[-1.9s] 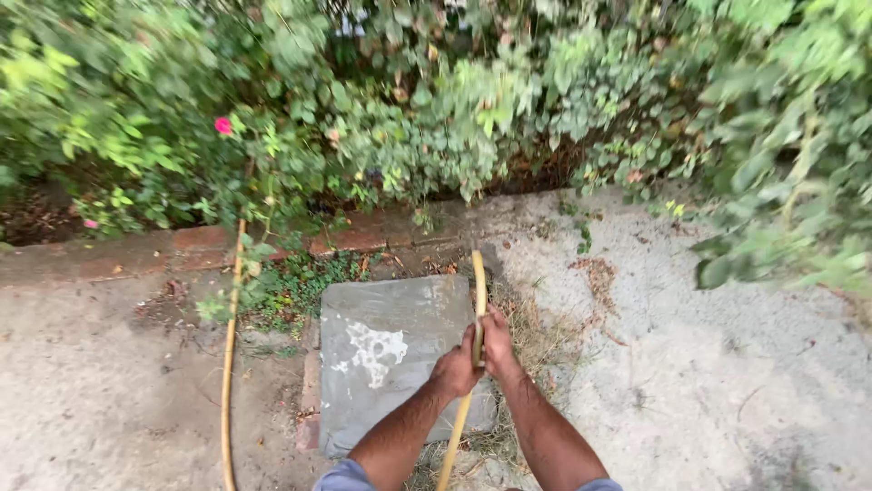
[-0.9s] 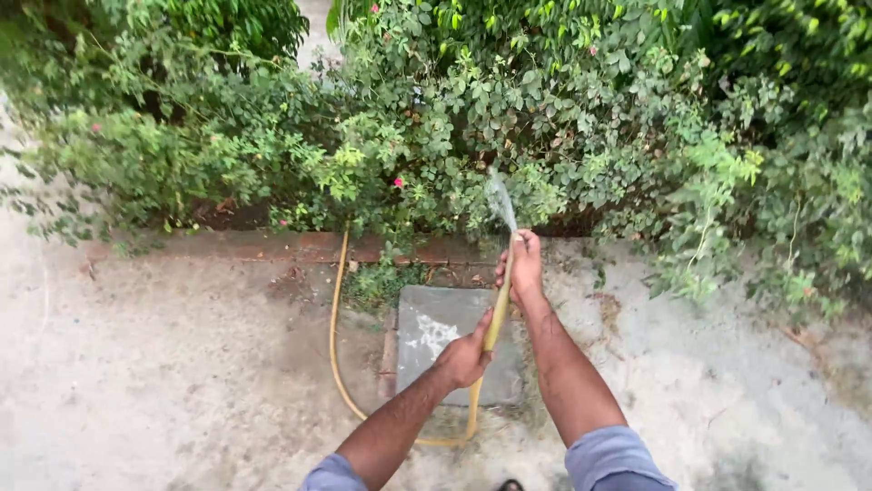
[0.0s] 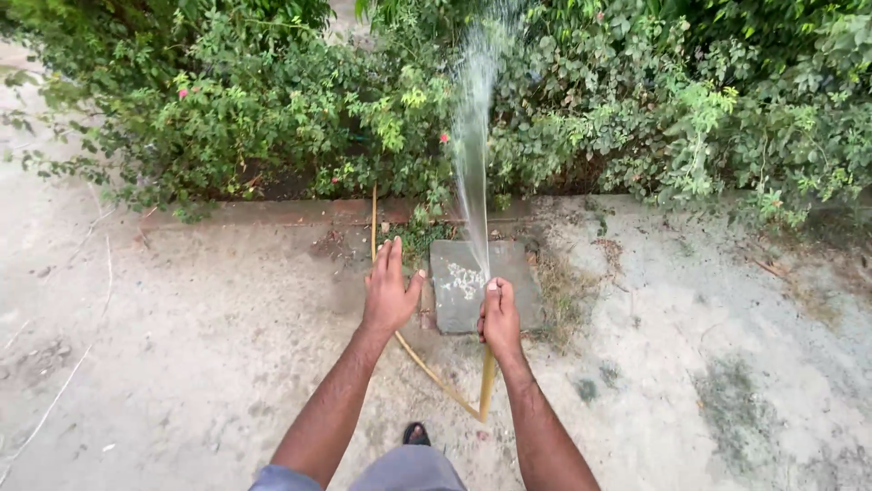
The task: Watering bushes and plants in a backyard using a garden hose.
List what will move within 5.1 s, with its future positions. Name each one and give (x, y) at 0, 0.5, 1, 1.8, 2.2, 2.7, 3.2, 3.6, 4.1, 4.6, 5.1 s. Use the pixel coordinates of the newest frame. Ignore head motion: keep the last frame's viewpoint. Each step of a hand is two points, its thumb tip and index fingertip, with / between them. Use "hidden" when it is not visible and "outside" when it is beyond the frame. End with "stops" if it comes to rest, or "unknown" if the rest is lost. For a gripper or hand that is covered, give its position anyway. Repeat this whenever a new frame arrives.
yellow garden hose: (455, 397) (420, 473) outside outside outside outside outside outside outside outside outside
left hand: (422, 275)/(395, 238) (396, 336)/(363, 294) (320, 477)/(285, 426) outside outside outside outside outside outside outside outside
right hand: (492, 286)/(489, 284) (479, 349)/(474, 346) outside/(425, 483) outside outside outside outside outside outside outside outside

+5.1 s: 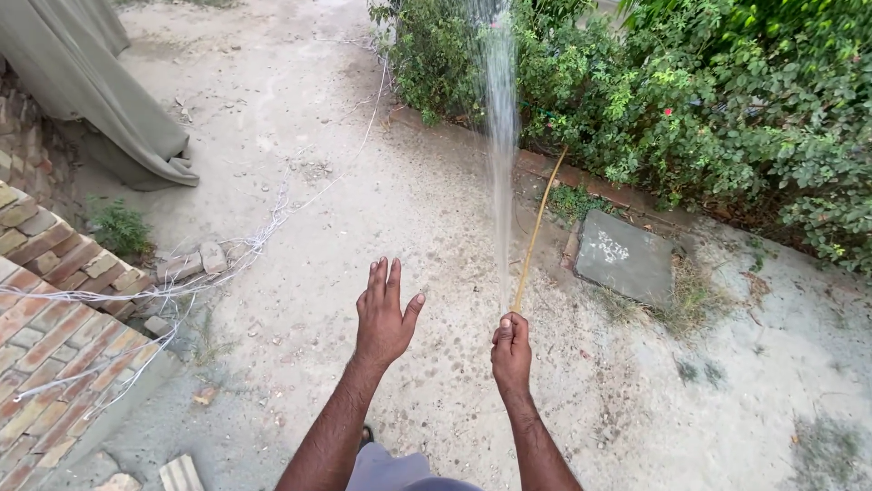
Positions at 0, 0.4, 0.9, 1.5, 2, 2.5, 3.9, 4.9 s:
yellow garden hose: (535, 232) (508, 200) (481, 165) (441, 128) (411, 99) (390, 53) (357, 7) outside
left hand: (420, 297)/(394, 262) (381, 253)/(357, 221) (340, 182)/(320, 154) (309, 106)/(293, 82) (302, 59)/(293, 36) (282, 23)/(275, 4) outside outside
right hand: (504, 321)/(501, 318) (469, 275)/(465, 274) (409, 193)/(407, 196) (367, 109)/(367, 114) (353, 75)/(355, 80) (337, 46)/(338, 51) (304, 9)/(307, 16) (286, 12)/(289, 19)

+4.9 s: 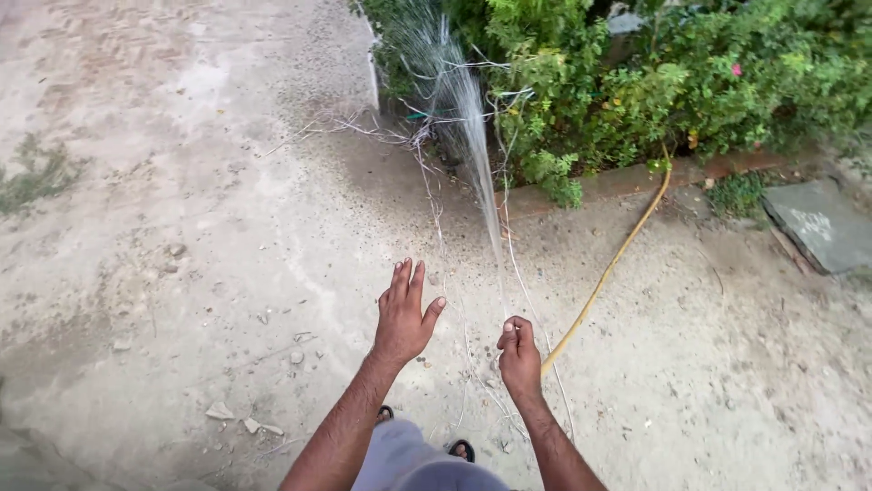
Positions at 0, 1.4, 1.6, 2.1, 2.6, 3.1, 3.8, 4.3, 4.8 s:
yellow garden hose: (609, 269) (598, 291) (589, 277) (600, 293) (592, 277) (594, 292) (584, 285) (602, 290) (593, 284)
right hand: (507, 325)/(505, 326) (493, 329)/(490, 330) (491, 321)/(488, 322) (489, 309)/(486, 311) (488, 303)/(484, 302) (472, 310)/(471, 311) (469, 316)/(468, 317) (480, 307)/(477, 307) (480, 306)/(477, 307)

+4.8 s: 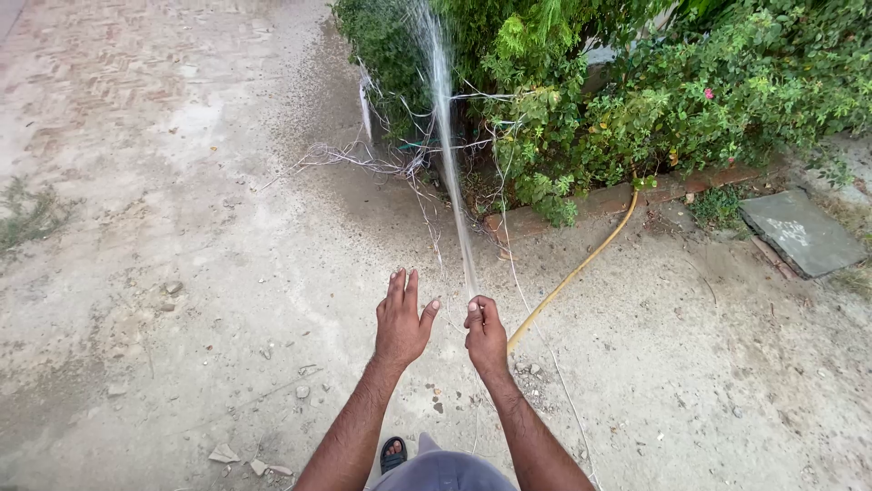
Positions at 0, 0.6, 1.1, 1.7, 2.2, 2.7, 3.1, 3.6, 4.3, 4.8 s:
yellow garden hose: (576, 271) (586, 274) (600, 256) (595, 279) (592, 336) (706, 385) (801, 343) (792, 358) outside outside
left hand: (436, 303)/(412, 273) (437, 302)/(413, 272) (450, 307)/(431, 275) (484, 323)/(471, 287) (585, 357)/(580, 312) (716, 403)/(708, 352) (793, 419)/(788, 365) outside outside outside
right hand: (472, 304)/(468, 305) (479, 309)/(475, 308) (528, 324)/(525, 325) (561, 370)/(557, 370) (637, 381)/(629, 379) (803, 419)/(783, 417) outside outside outside outside

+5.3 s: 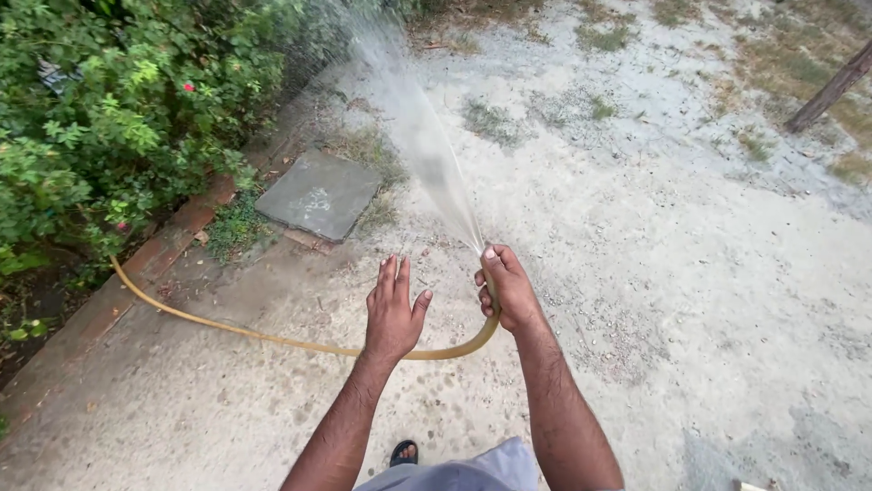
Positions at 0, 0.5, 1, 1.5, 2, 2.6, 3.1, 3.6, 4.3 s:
yellow garden hose: (300, 344) (422, 260) (454, 225) (511, 197) (561, 174) (638, 171) (692, 163) (762, 138) outside
left hand: (429, 293)/(404, 258) (496, 215)/(463, 192) (485, 237)/(471, 245) (512, 205)/(513, 233) (543, 185)/(542, 214) (607, 183)/(608, 210) (654, 176)/(653, 203) (712, 156)/(708, 181) (811, 152)/(809, 177)
right hand: (490, 250)/(484, 256) (545, 163)/(536, 172) (568, 103)/(561, 117) (595, 49)/(587, 61) (604, 21)/(598, 28) (663, 18)/(658, 26) (711, 10)/(705, 20) outside/(782, 1) outside

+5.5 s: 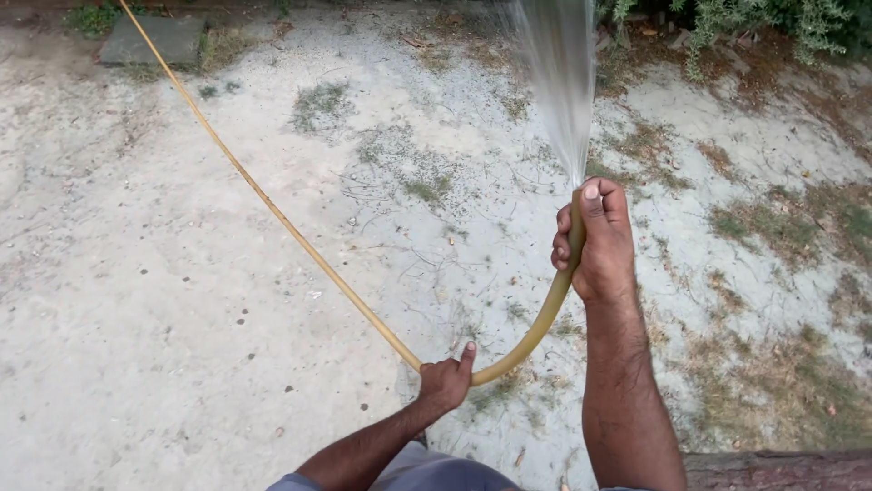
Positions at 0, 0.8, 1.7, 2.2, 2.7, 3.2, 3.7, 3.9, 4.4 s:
yellow garden hose: (381, 329) (417, 222) (308, 141) (359, 172) (349, 135) (308, 107) (282, 78) (278, 74) (274, 77)
left hand: (473, 352)/(463, 387) (462, 225)/(456, 251) (367, 110)/(337, 88) (350, 90)/(316, 72) (332, 66)/(299, 49) (284, 38)/(254, 25) (262, 14)/(236, 2) (261, 10)/outside outside
right hand: (594, 187)/(584, 193) (550, 106)/(542, 115) (429, 90)/(426, 99) (405, 54)/(403, 62) (399, 34)/(396, 42) (345, 7)/(343, 15) outside outside outside/(309, 3)

